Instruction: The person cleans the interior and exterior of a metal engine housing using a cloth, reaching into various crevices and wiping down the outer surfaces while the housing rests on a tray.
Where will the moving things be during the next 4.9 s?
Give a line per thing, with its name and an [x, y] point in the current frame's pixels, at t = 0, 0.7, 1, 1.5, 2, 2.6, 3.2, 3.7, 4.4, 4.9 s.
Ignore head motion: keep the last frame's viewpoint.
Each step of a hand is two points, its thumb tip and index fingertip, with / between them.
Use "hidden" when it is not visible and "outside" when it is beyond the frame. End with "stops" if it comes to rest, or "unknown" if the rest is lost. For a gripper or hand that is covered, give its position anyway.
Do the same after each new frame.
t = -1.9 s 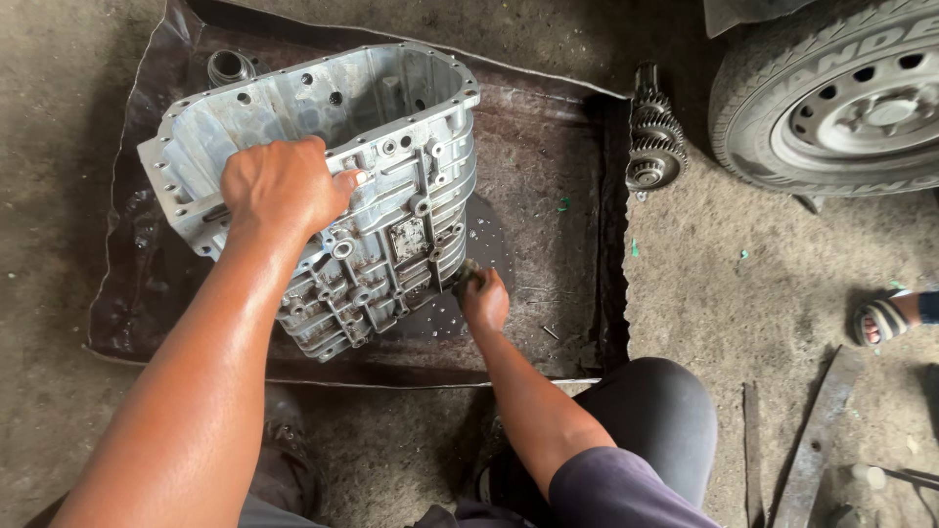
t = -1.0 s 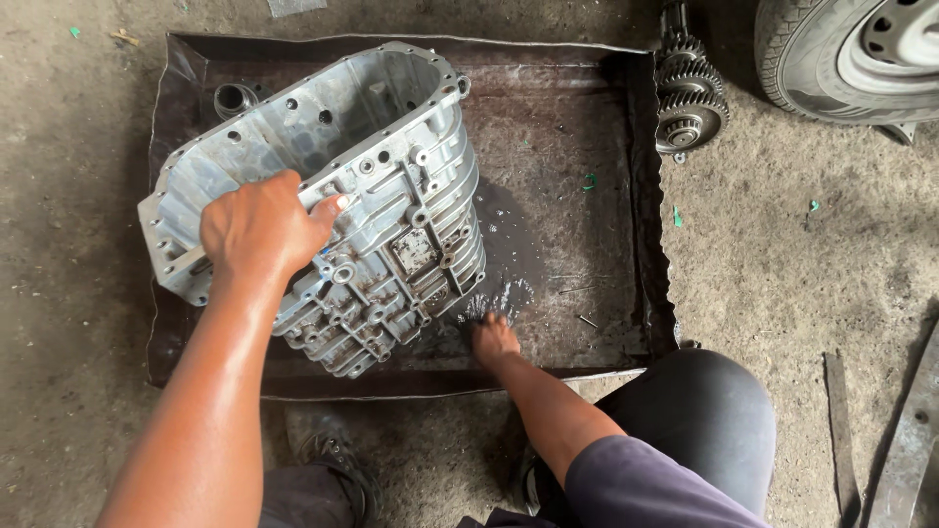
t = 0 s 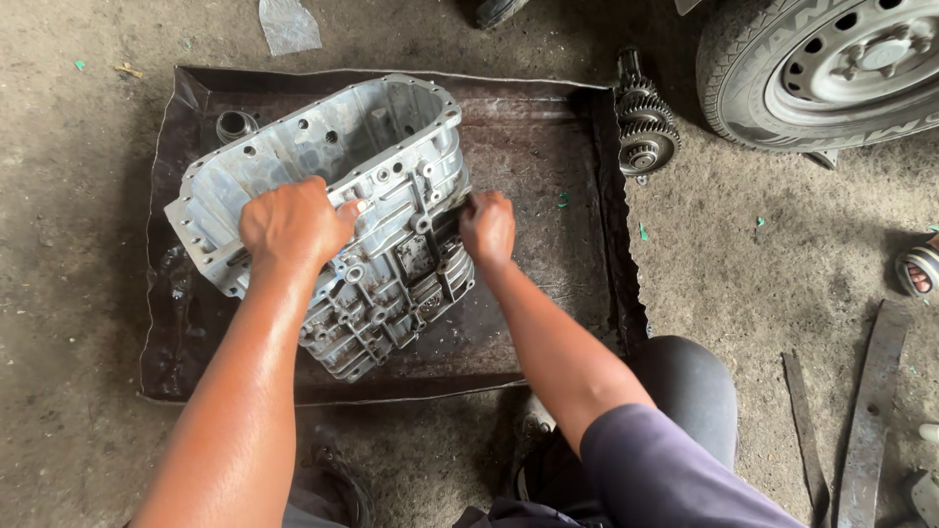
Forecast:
silver metal engine housing: [343, 223] [343, 218] [346, 219] [342, 222] [339, 229] [337, 234] [338, 236] [341, 243] [347, 223] [347, 218]
dirty olive-green rag: [453, 220] [442, 231] [451, 226] [458, 229] [448, 232] [450, 240] [465, 255] [446, 269] [435, 248] [434, 243]
right hand: [467, 210]/[466, 199] [450, 217]/[454, 210] [458, 207]/[464, 203] [464, 211]/[464, 202] [466, 228]/[455, 212] [458, 232]/[447, 212] [454, 237]/[445, 218] [448, 237]/[434, 222] [447, 226]/[449, 215] [443, 233]/[442, 219]

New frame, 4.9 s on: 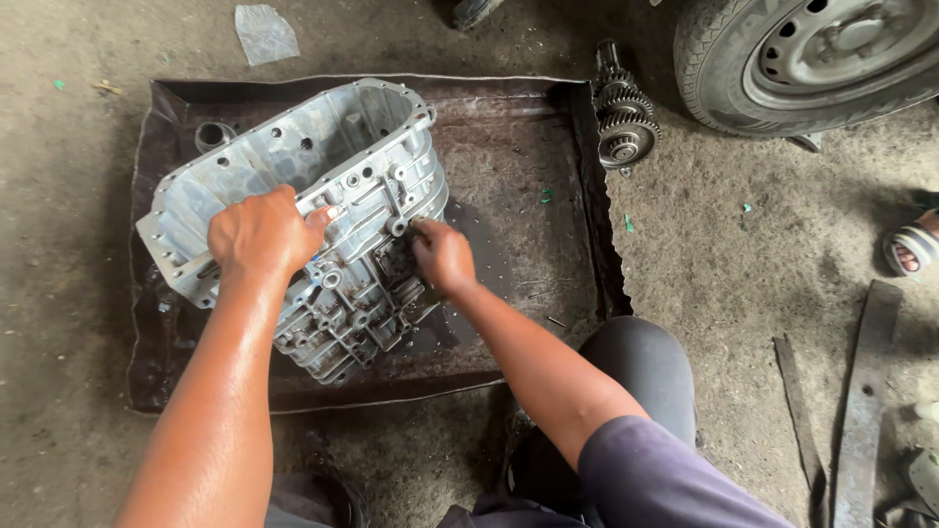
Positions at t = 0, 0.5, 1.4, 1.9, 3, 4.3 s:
silver metal engine housing: [311, 229] [319, 226] [339, 235] [343, 233] [305, 220] [325, 193]
dirty olive-green rag: [409, 249] [415, 215] [416, 239] [446, 241] [486, 275] [470, 324]
left hand: [328, 214]/[288, 217] [337, 221]/[291, 225] [359, 261]/[327, 210] [337, 247]/[317, 233] [310, 223]/[264, 190] [303, 221]/[252, 203]
right hand: [418, 238]/[417, 224] [419, 214]/[425, 204] [423, 229]/[436, 220] [456, 234]/[457, 225] [477, 254]/[480, 243] [472, 320]/[476, 318]

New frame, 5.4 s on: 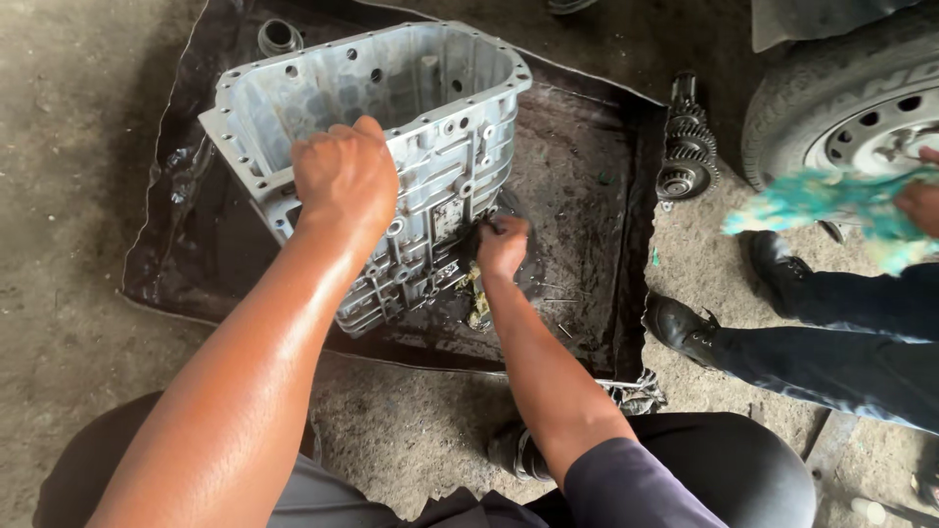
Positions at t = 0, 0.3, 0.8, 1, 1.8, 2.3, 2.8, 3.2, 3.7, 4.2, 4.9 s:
silver metal engine housing: [381, 169] [381, 166] [384, 161] [397, 150] [415, 148] [412, 159] [409, 153] [404, 160] [404, 154] [402, 156] [391, 158]
dirty olive-green rag: [475, 271] [477, 262] [480, 252] [492, 250] [492, 249] [495, 256] [490, 260] [492, 255] [489, 264] [487, 264] [479, 268]
left hand: [368, 159]/[361, 150] [369, 160]/[361, 147] [367, 157]/[358, 149] [388, 168]/[365, 144] [398, 178]/[360, 142] [398, 177]/[361, 144] [394, 174]/[359, 137] [391, 180]/[355, 145] [392, 178]/[353, 141] [390, 176]/[355, 139] [378, 166]/[365, 148]
right hand: [486, 226]/[501, 222] [496, 222]/[492, 209] [485, 239]/[501, 212] [507, 220]/[514, 195] [501, 220]/[498, 202] [501, 212]/[498, 200] [503, 215]/[499, 209] [502, 208]/[501, 198] [504, 218]/[502, 214] [497, 224]/[505, 219] [489, 223]/[493, 221]

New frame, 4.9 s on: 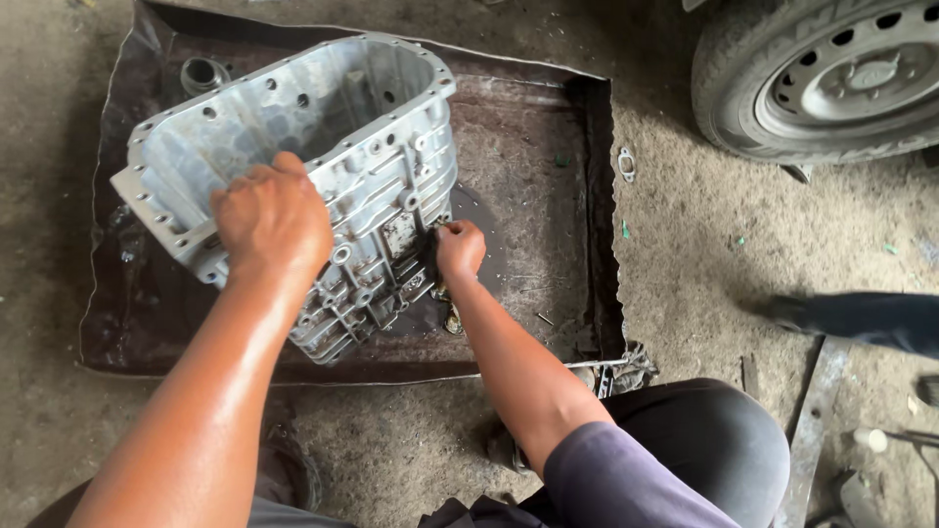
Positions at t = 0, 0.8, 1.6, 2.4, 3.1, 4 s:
silver metal engine housing: [311, 191] [303, 207] [305, 212] [302, 206] [315, 194] [321, 195]
dirty olive-green rag: [442, 276] [439, 289] [451, 271] [432, 293] [433, 283] [421, 283]
right hand: [443, 230]/[448, 226] [440, 240]/[442, 237] [474, 231]/[468, 223] [441, 271]/[441, 230] [437, 246]/[435, 223] [442, 250]/[434, 228]

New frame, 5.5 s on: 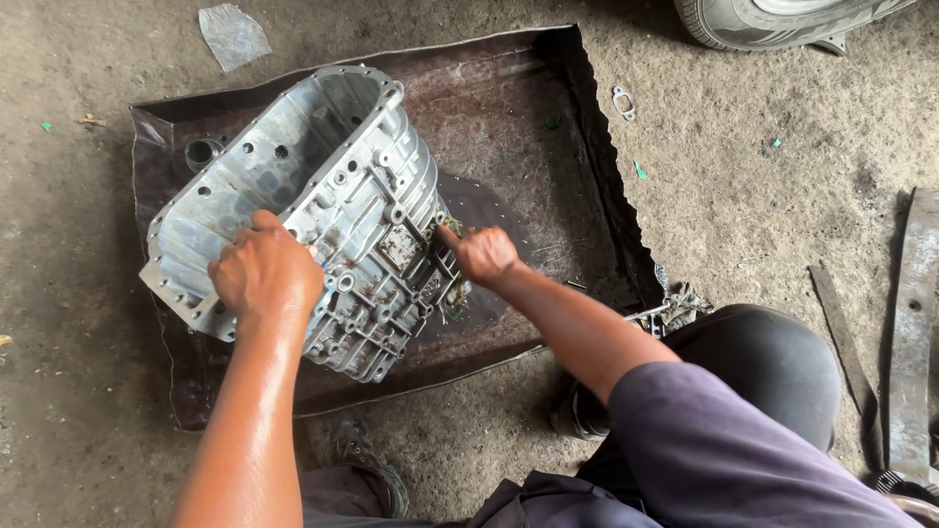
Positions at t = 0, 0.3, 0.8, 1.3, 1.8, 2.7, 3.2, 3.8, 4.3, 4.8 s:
silver metal engine housing: [311, 227] [306, 228] [312, 221] [329, 222] [327, 210] [320, 206] [310, 221] [300, 235] [297, 243] [296, 244]
dirty olive-green rag: [450, 264] [430, 269] [456, 267] [483, 279] [503, 284] [431, 217] [440, 218] [453, 224] [450, 231] [449, 232]
left hand: [299, 252]/[263, 236] [303, 251]/[260, 235] [311, 249]/[263, 235] [310, 251]/[262, 239] [302, 251]/[252, 240] [293, 250]/[241, 237] [294, 247]/[241, 232] [283, 261]/[243, 240] stops
right hand: [468, 250]/[446, 228] [441, 234]/[433, 223] [458, 256]/[442, 227] [508, 273]/[503, 261] [493, 313]/[488, 301] [435, 184]/[431, 168] [444, 203]/[439, 176] [451, 199]/[452, 163] [447, 216]/[443, 180] [466, 203]/[463, 199]

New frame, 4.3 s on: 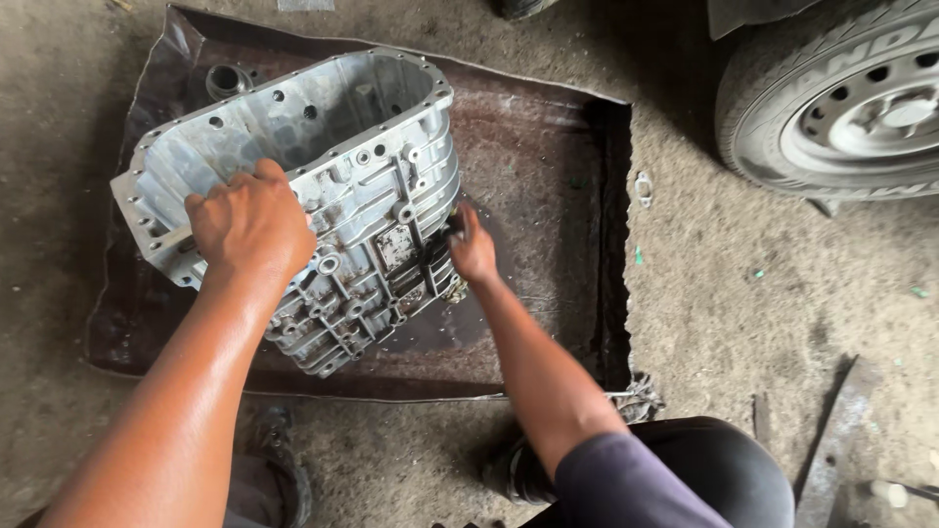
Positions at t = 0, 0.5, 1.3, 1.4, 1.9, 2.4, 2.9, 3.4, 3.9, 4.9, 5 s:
silver metal engine housing: [311, 205] [309, 206] [306, 219] [306, 219] [307, 221] [311, 223] [312, 212] [322, 195] [330, 186] stops
dirty olive-green rag: [453, 249] [451, 250] [444, 258] [435, 264] [439, 269] [445, 270] [449, 257] [451, 255] [452, 250] [447, 259] [460, 259]
left hand: [289, 220]/[261, 185] [283, 215]/[264, 183] [287, 210]/[275, 194] [289, 208]/[278, 193] [291, 209]/[279, 191] [294, 209]/[284, 193] [297, 208]/[283, 186] [304, 206]/[280, 179] [305, 212]/[282, 179] [310, 216]/[283, 183] [315, 218]/[280, 182]
right hand: [456, 234]/[464, 199] [479, 229]/[474, 224] [452, 266]/[451, 218] [444, 276]/[447, 228] [449, 286]/[446, 232] [446, 283]/[449, 244] [439, 287]/[444, 245] [439, 280]/[445, 241] [452, 244]/[468, 237] [457, 246]/[456, 242] [448, 258]/[448, 253]

